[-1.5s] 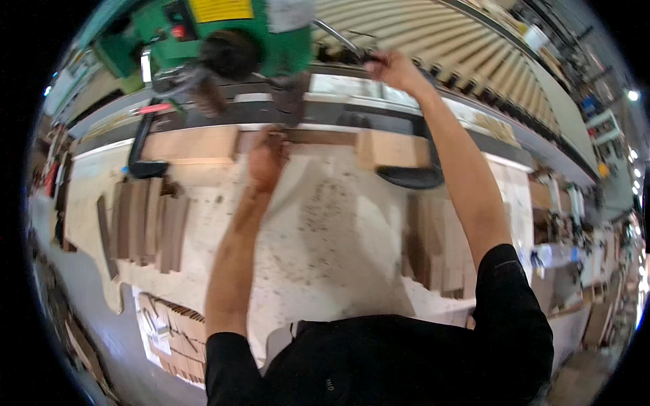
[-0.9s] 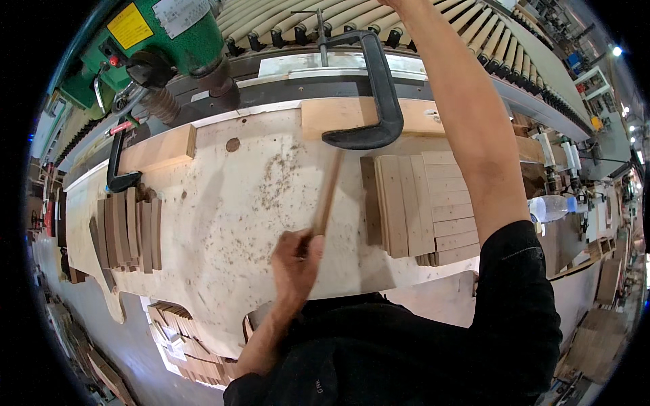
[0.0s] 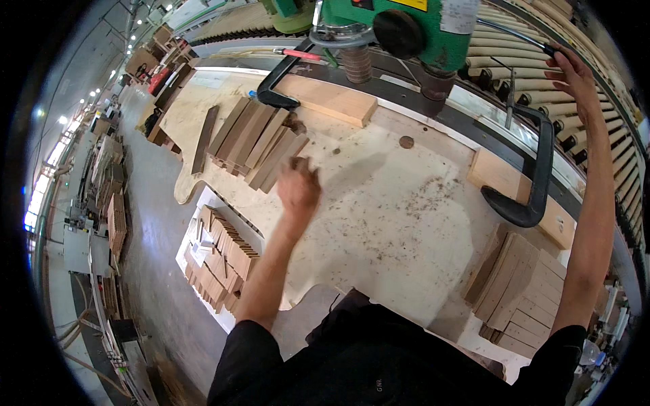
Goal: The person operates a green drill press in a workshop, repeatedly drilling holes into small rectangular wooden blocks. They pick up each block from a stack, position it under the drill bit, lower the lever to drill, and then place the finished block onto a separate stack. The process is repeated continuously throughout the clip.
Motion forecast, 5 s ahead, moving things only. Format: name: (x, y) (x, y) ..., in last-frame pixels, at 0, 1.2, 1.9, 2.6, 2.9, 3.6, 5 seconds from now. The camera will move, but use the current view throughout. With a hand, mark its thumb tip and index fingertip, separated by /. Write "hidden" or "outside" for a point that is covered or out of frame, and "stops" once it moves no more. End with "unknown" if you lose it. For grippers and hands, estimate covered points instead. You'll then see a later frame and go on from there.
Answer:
drill press feed lever with black grip: (523, 39) (513, 51) (468, 81) (500, 90) (508, 80) (529, 53) (473, 69)
small rectangular wooden block: (274, 157) (406, 121) (413, 123) (414, 127) (420, 123) (429, 132) (441, 137)
left hand: (316, 171)/(310, 160) (394, 124)/(398, 122) (397, 124)/(403, 123) (403, 131)/(405, 126) (410, 129)/(412, 124) (413, 129)/(408, 121) (411, 129)/(410, 126)
right hand: (556, 54)/(552, 47) (542, 71)/(541, 68) (457, 81)/(464, 74) (506, 98)/(508, 88) (477, 84)/(477, 72) (556, 71)/(557, 61) (473, 90)/(482, 80)

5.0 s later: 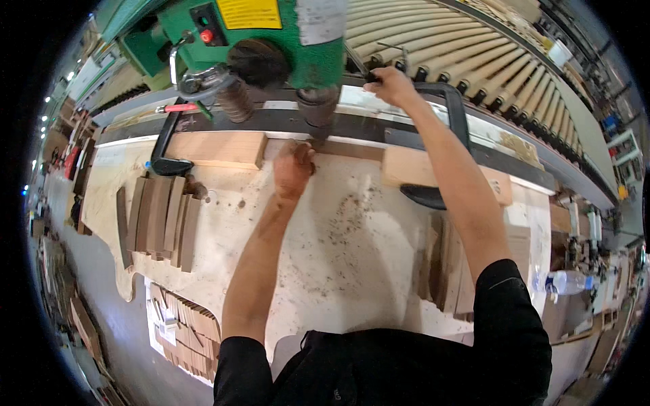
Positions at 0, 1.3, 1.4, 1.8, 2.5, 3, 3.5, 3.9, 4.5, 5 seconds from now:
drill press feed lever with black grip: (360, 65) (401, 17) (406, 17) (410, 18) (407, 19) (407, 22) (395, 53) (367, 70) (372, 58) (401, 24)
small rectangular wooden block: (343, 149) (432, 257) stops
small rectangular wooden block: hidden (179, 235) (179, 235) (174, 211) (296, 163) (302, 152) (304, 145) (303, 145) (302, 147) (338, 150)
left hand: (310, 152)/(308, 149) (397, 275)/(391, 265) (312, 248)/(302, 237) (182, 223)/(173, 214) (283, 164)/(285, 155) (315, 172)/(299, 150) (325, 172)/(301, 146) (324, 173)/(301, 149) (317, 172)/(299, 150) (303, 152)/(299, 147)
right hand: (365, 87)/(372, 73) (447, 22)/(442, 16) (448, 22)/(443, 16) (449, 24)/(443, 19) (449, 27)/(443, 23) (448, 33)/(444, 26) (417, 76)/(416, 70) (369, 88)/(374, 74) (393, 84)/(395, 73) (444, 38)/(440, 29)

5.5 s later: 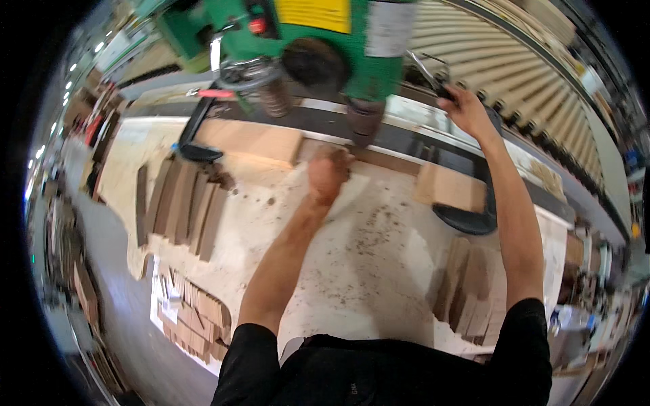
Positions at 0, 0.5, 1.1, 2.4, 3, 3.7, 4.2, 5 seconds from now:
drill press feed lever with black grip: (429, 76) (435, 58) (444, 29) (461, 39) (459, 40) (408, 79) (408, 69) (439, 57)
small rectangular wooden block: (380, 159) (389, 160) (364, 199) (457, 281) stops
small rectangular wooden block: hidden hidden hidden (210, 210) (336, 162) (347, 153) (343, 147) (379, 160)
left hand: (349, 158)/(349, 155) (359, 164)/(360, 157) (347, 218)/(341, 212) (219, 225)/(216, 217) (335, 161)/(343, 154) (331, 155)/(331, 153) (330, 151)/(330, 147) (354, 158)/(347, 151)
right hand: (440, 102)/(446, 89) (413, 96)/(408, 89) (497, 43)/(487, 41) (502, 55)/(496, 46) (503, 58)/(497, 51) (413, 102)/(416, 91) (427, 102)/(431, 90) (476, 91)/(472, 82)

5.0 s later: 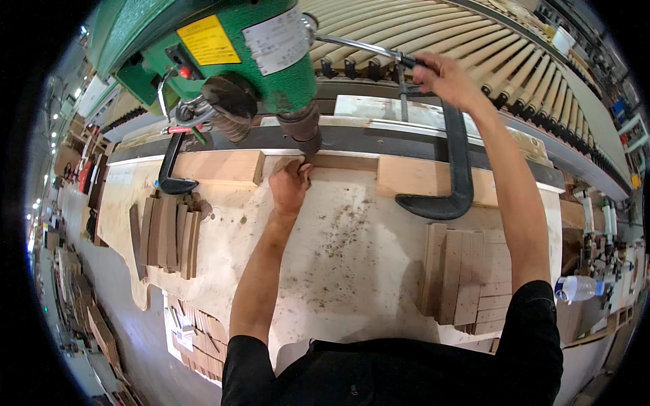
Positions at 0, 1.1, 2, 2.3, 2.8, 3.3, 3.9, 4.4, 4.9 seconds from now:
drill press feed lever with black grip: (368, 48) (370, 25) (390, 33) (397, 36) (394, 29) (384, 30) (375, 59) (346, 86) (379, 26)
small rectangular wooden block: (338, 162) (331, 178) (431, 272) stops
small rectangular wooden block: hidden hidden hidden (190, 246) (175, 233) (290, 191) (300, 162) (304, 161) (305, 163)
left hand: (311, 166)/(303, 161) (307, 189)/(302, 180) (428, 307)/(415, 295) (257, 251)/(246, 243) (183, 239)/(171, 230) (283, 193)/(284, 184) (287, 165)/(293, 165) (287, 165)/(292, 165) (295, 166)/(283, 156)
right hand: (412, 70)/(410, 62) (420, 34)/(416, 30) (424, 32)/(419, 23) (443, 45)/(440, 35) (432, 37)/(433, 29) (431, 38)/(428, 30) (405, 84)/(406, 70) (338, 95)/(344, 82) (423, 32)/(420, 25)

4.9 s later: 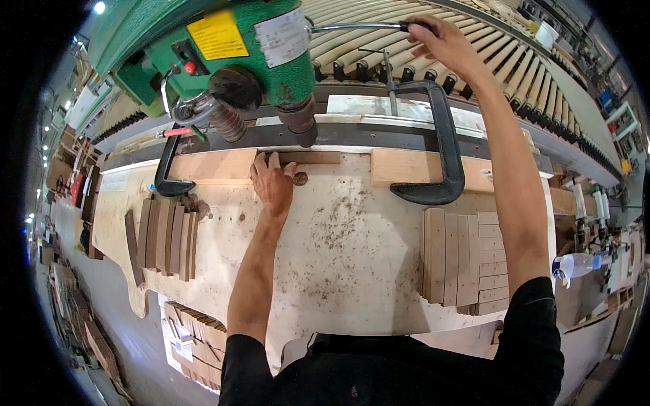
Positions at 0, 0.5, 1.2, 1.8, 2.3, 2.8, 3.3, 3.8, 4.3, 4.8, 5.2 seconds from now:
drill press feed lever with black grip: (371, 26) (363, 42) (333, 82) hidden hidden (374, 30) (383, 31) (377, 31) (364, 29) (366, 32) (371, 34)
small rectangular wooden block: (303, 158) (331, 158) (336, 157) (353, 225) (413, 251) stops
small rectangular wooden block: hidden hidden hidden hidden hidden (177, 248) (183, 242) (185, 242) (191, 232) (304, 180) (295, 158)
left hand: (292, 162)/(280, 153) (301, 164)/(298, 157) (304, 161)/(301, 157) (333, 254)/(324, 240) (407, 293)/(400, 271) (256, 250)/(244, 242) (193, 251)/(188, 245) (194, 247)/(189, 243) (200, 240)/(198, 231) (299, 178)/(301, 167) (315, 182)/(297, 158)
right hand: (412, 30)/(409, 25) (400, 56)/(403, 47) (328, 94)/(336, 82) (413, 25)/(407, 25) (407, 24)/(401, 24) (416, 33)/(416, 28) (417, 33)/(417, 29) (414, 35)/(414, 29) (410, 34)/(406, 30) (410, 37)/(406, 32) (412, 42)/(410, 36)

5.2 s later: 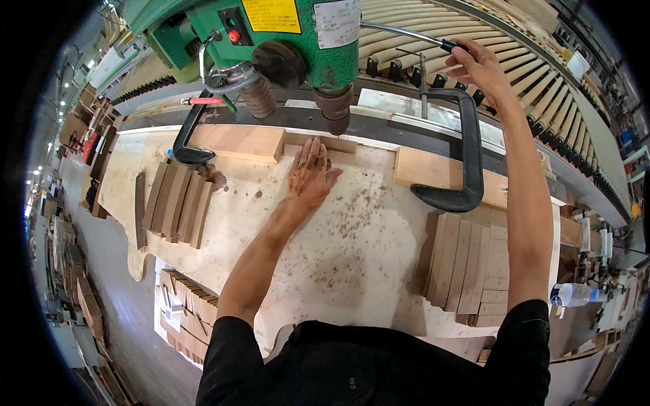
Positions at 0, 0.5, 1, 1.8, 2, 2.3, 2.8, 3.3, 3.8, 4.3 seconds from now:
drill press feed lever with black grip: (414, 35) (380, 77) (386, 58) (392, 34) (394, 44) (380, 67) (384, 62) (395, 48) (409, 29) (408, 30)
small rectangular wooden block: (321, 143) (321, 144) (325, 141) (349, 147) (353, 148) (363, 150) (359, 148) (356, 213) (425, 256) (424, 255)
left hand: (337, 170)/(322, 144) (337, 173)/(323, 147) (323, 165)/(320, 149) (322, 147)/(319, 144) (323, 149)/(319, 147) (329, 152)/(325, 147) (331, 150)/(329, 144) (327, 244)/(326, 236) (418, 297)/(407, 278) (413, 291)/(406, 278)
right hand: (454, 49)/(451, 44) (377, 89)/(383, 76) (404, 82)/(408, 75) (445, 55)/(440, 56) (428, 72)/(427, 68) (384, 90)/(387, 82) (401, 86)/(401, 79) (455, 41)/(448, 39) stops

